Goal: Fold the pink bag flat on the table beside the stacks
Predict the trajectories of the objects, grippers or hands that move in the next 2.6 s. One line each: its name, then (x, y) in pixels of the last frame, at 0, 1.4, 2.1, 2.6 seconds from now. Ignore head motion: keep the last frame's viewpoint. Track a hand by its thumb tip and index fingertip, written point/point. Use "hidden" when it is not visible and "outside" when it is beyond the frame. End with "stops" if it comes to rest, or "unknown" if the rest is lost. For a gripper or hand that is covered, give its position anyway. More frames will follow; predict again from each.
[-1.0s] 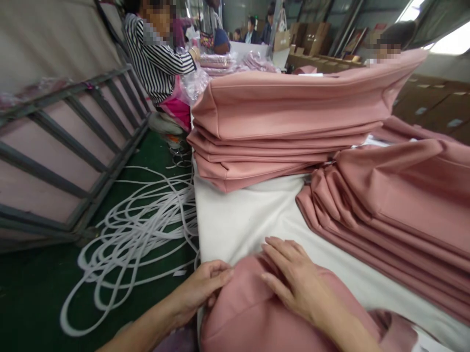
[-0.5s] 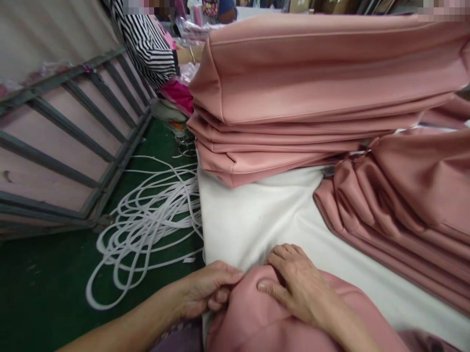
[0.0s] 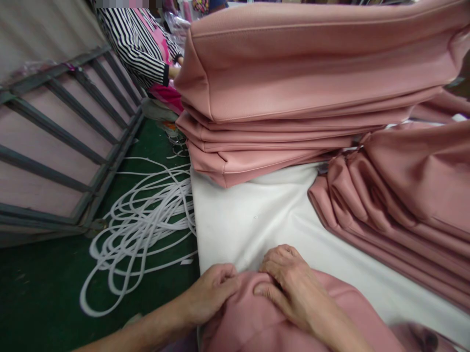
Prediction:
pink bag with handles and tags: (290, 323) outside outside hidden
right hand: (254, 288)/(266, 286) outside unknown

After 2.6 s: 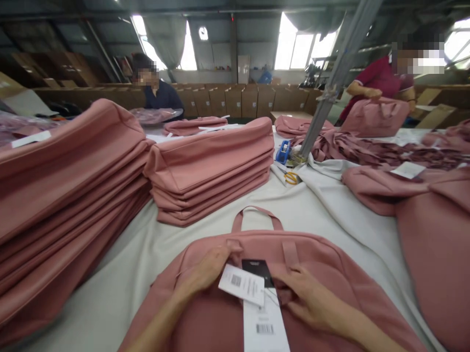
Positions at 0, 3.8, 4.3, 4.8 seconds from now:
pink bag with handles and tags: (268, 303) (243, 283) (257, 265) (263, 261)
left hand: (231, 247)/(241, 250) (234, 277)/(228, 292) (221, 217)/(224, 231) (233, 247)/(237, 233)
right hand: (297, 303)/(273, 280) (277, 268)/(282, 271) (273, 207)/(274, 222) (295, 247)/(291, 235)

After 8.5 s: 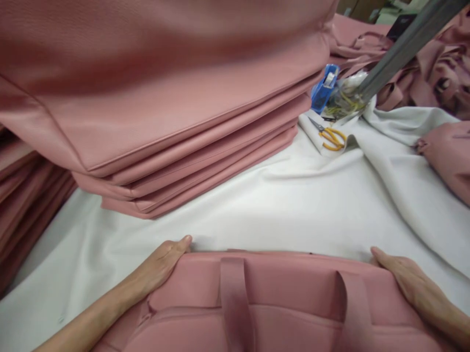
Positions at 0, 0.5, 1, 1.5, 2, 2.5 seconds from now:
pink bag with handles and tags: (279, 313) (286, 318) (287, 315) (282, 318) (282, 325) (280, 334)
left hand: (192, 236)/(176, 263) (192, 237)/(193, 222) (192, 236)/(194, 220) (190, 232)/(195, 218) (270, 304)/(279, 263) (196, 298)/(201, 263)

